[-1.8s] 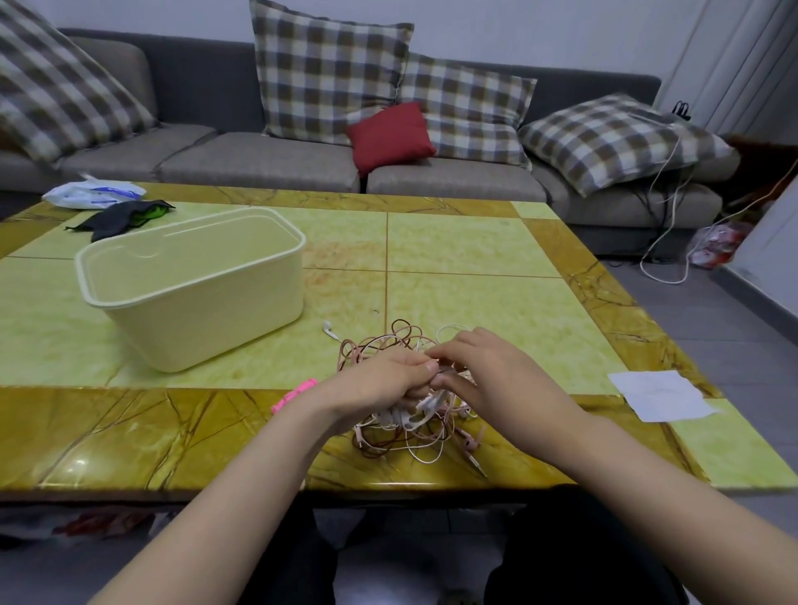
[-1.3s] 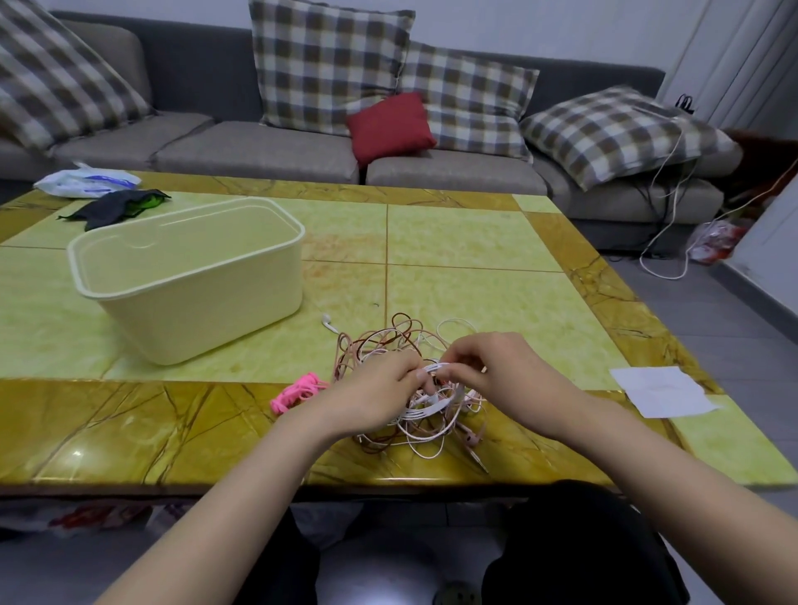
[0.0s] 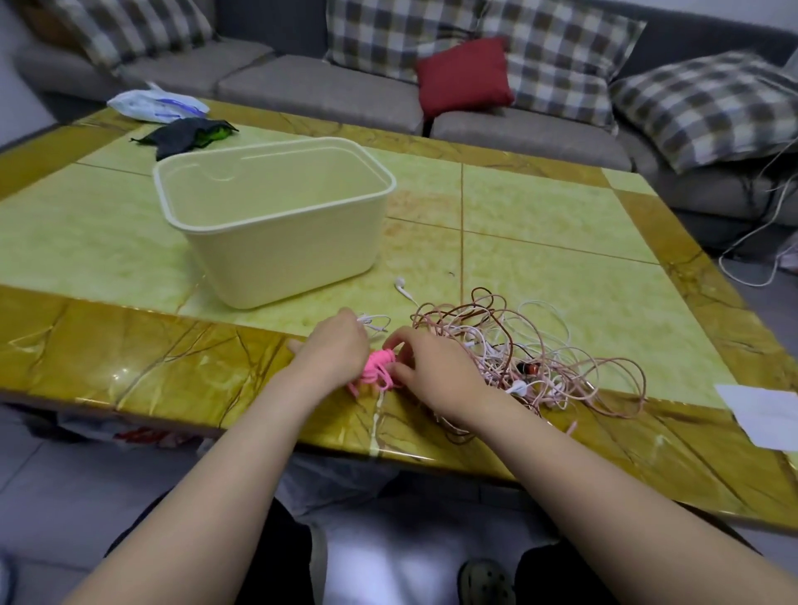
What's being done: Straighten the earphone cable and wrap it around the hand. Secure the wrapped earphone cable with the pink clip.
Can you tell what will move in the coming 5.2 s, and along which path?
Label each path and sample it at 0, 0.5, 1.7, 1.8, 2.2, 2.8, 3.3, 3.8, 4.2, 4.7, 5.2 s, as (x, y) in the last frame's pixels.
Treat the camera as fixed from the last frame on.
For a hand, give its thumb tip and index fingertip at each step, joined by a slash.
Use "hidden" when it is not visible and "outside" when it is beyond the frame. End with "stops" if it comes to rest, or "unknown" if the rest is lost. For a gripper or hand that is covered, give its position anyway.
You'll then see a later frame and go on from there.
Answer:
coiled white earphone cable: (372, 324) (394, 321) (443, 333) (442, 334) (447, 336) (444, 340) (432, 321) (416, 285) (426, 293) (442, 295) (452, 320)
bunch of pink clips: (377, 369) (458, 351) (449, 374) (448, 375) (449, 374) (448, 380) (429, 355) (421, 333) (428, 345) (416, 324) (404, 303)
single pink clip: hidden hidden hidden hidden (492, 340) (476, 356) (497, 342) (496, 334) (450, 354) (466, 316) (465, 320)
left hand: (353, 323)/(354, 331) (391, 318)/(389, 325) (463, 339)/(460, 361) (462, 342)/(459, 364) (464, 339)/(462, 360) (466, 348)/(461, 368) (443, 321)/(435, 328) (417, 271)/(409, 294) (435, 279)/(428, 314) (429, 254)/(434, 294) (448, 283)/(452, 319)
right hand: (388, 359)/(383, 342) (471, 348)/(480, 337) (460, 352)/(453, 341) (460, 352)/(453, 344) (490, 329)/(480, 329) (460, 358)/(448, 342) (489, 333)/(483, 341) (490, 324)/(483, 333) (444, 349)/(438, 350) (462, 309)/(455, 314) (463, 315)/(451, 318)

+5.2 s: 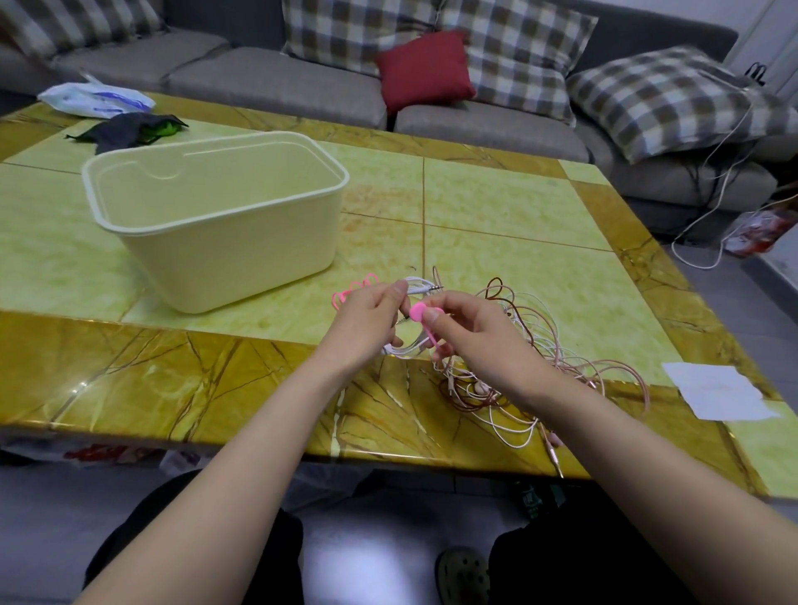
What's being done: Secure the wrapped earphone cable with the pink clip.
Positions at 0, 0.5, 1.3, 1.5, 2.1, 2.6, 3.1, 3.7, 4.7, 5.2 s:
coiled white earphone cable: (409, 314) (422, 328) (437, 341) (434, 335) (459, 345) (463, 355) (440, 317) (430, 304) hidden hidden
single pink clip: (420, 314) (433, 310) (445, 322) (446, 319) (446, 314) (456, 324) (454, 322) (453, 328) (423, 312) (438, 332)
left hand: (404, 278)/(408, 314) (427, 309)/(435, 340) (444, 350)/(451, 371) (429, 338)/(434, 363) (462, 346)/(464, 367) (465, 358)/(459, 375) (435, 328)/(440, 338) (434, 305)/(428, 327) (429, 338)/(436, 344) (442, 335)/(434, 322)
right hand: (418, 309)/(406, 313) (429, 299)/(413, 310) (441, 314)/(428, 325) (444, 310)/(432, 320) (453, 302)/(441, 304) (467, 328)/(456, 316) (457, 312)/(451, 317) (485, 327)/(464, 329) (431, 299)/(427, 310) (443, 309)/(457, 325)

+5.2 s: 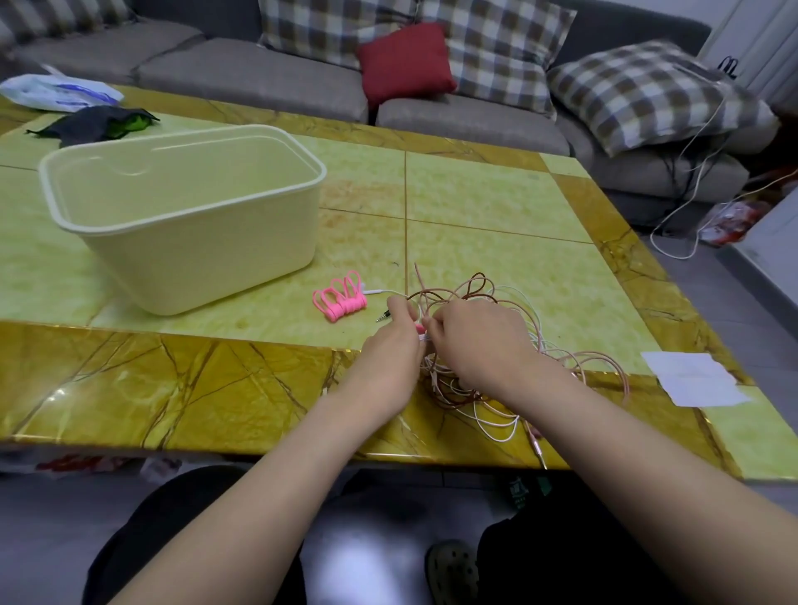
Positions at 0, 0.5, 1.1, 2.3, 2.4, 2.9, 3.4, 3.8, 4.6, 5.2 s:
coiled white earphone cable: hidden (422, 340) (431, 317) (426, 356) (427, 352) (432, 334) (434, 327) (433, 327) (425, 314) (433, 307)
single pink clip: (420, 328) (423, 357) (432, 337) (439, 369) (437, 364) (447, 352) (448, 334) (446, 337) (440, 305) (444, 310)
left hand: (424, 331)/(416, 318) (419, 335)/(419, 344) (422, 335)/(428, 342) (430, 363)/(430, 375) (428, 353)/(430, 371) (436, 343)/(444, 357) (445, 309)/(450, 332) (448, 309)/(451, 330) (427, 283)/(445, 300) (432, 300)/(442, 296)
right hand: (425, 305)/(440, 320) (426, 331)/(430, 313) (440, 332)/(434, 336) (433, 343)/(413, 329) (436, 353)/(416, 338) (454, 340)/(438, 320) (457, 324)/(450, 301) (437, 301)/(444, 305) (441, 267)/(441, 273) (449, 288)/(466, 271)

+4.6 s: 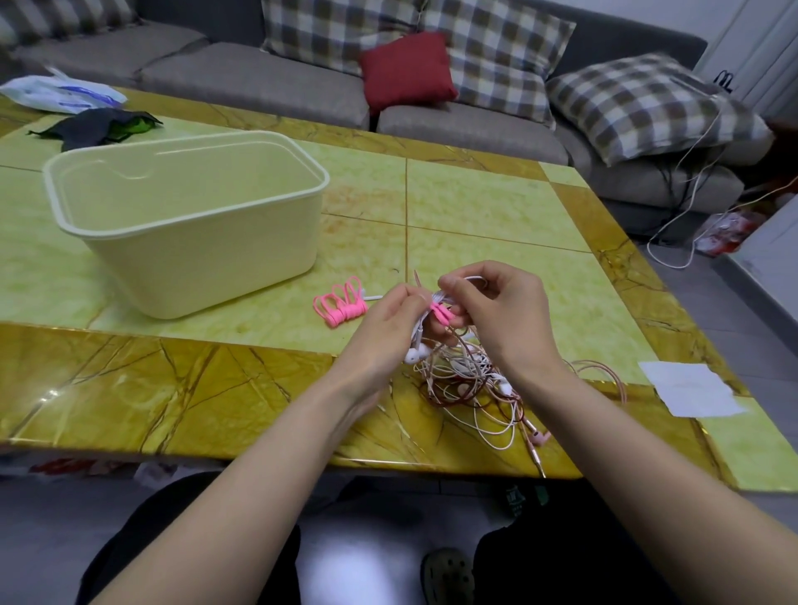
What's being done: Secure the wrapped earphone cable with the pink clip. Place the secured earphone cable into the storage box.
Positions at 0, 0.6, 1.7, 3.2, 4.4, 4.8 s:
coiled white earphone cable: (426, 322) (434, 315) (410, 288) hidden hidden hidden
single pink clip: (441, 313) (445, 318) (418, 306) hidden hidden hidden
tangled bunch of earphone cables: (474, 374) (474, 374) (474, 374) (474, 374) (466, 361) (486, 358)
left hand: (428, 291)/(447, 308) (433, 308)/(443, 304) (407, 286)/(411, 280) (251, 210)/(275, 197) (415, 343)/(420, 336) (443, 369)/(449, 358)
right hand: (442, 275)/(443, 281) (451, 296)/(468, 279) (396, 325)/(401, 309) (296, 180)/(316, 194) (477, 337)/(484, 306) (474, 370)/(462, 368)

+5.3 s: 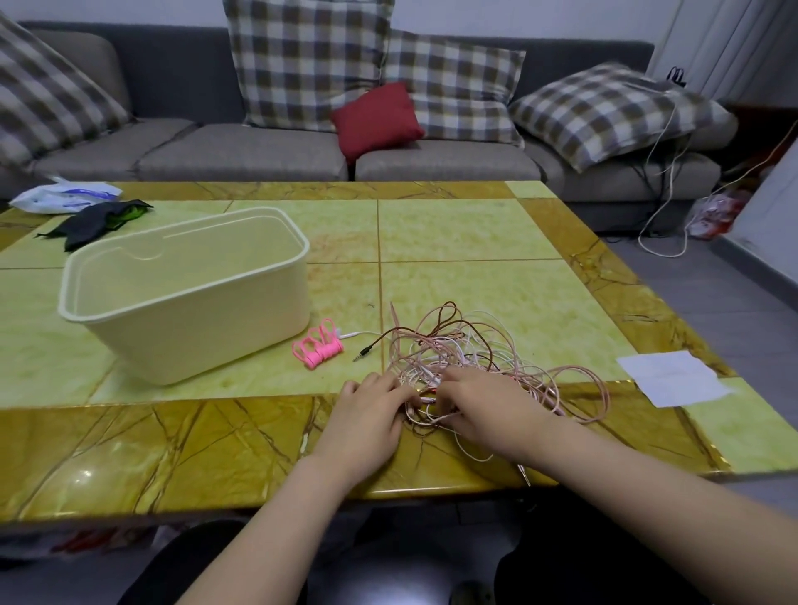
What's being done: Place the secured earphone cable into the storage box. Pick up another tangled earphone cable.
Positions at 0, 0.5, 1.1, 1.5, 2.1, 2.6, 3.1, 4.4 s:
tangled bunch of earphone cables: (456, 371) (457, 368) (444, 379) (443, 370) (442, 380) (431, 373) (434, 360) (420, 388)
left hand: (407, 401)/(427, 386) (416, 399)/(409, 399) (402, 325)/(405, 334) (370, 300)/(368, 315) (428, 324)/(438, 346) (400, 248)/(417, 271) (399, 199)/(430, 227) (441, 278)/(428, 293)
right hand: (434, 403)/(430, 395) (415, 398)/(417, 383) (400, 340)/(404, 324) (409, 260)/(409, 277) (431, 95)/(420, 126) (420, 253)/(411, 268) (418, 205)/(419, 226) (435, 256)/(440, 279)

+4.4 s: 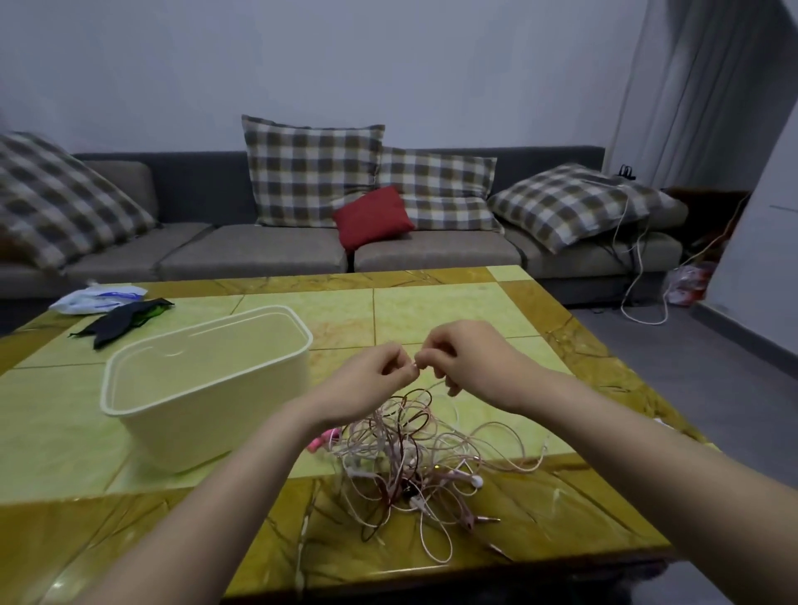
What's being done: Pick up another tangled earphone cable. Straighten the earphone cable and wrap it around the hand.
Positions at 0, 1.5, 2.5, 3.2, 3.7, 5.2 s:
tangled bunch of earphone cables: (409, 464) (395, 457) (399, 474) (405, 435) (405, 461) (407, 451)
left hand: (420, 365)/(410, 379) (389, 395)/(385, 400) (397, 427)/(388, 433) (374, 416)/(376, 425) (402, 412)/(401, 414) (409, 407)/(403, 392)
right hand: (413, 349)/(419, 367) (386, 332)/(388, 352) (385, 419)/(380, 407) (416, 342)/(414, 363) (398, 393)/(405, 416) (408, 367)/(405, 384)

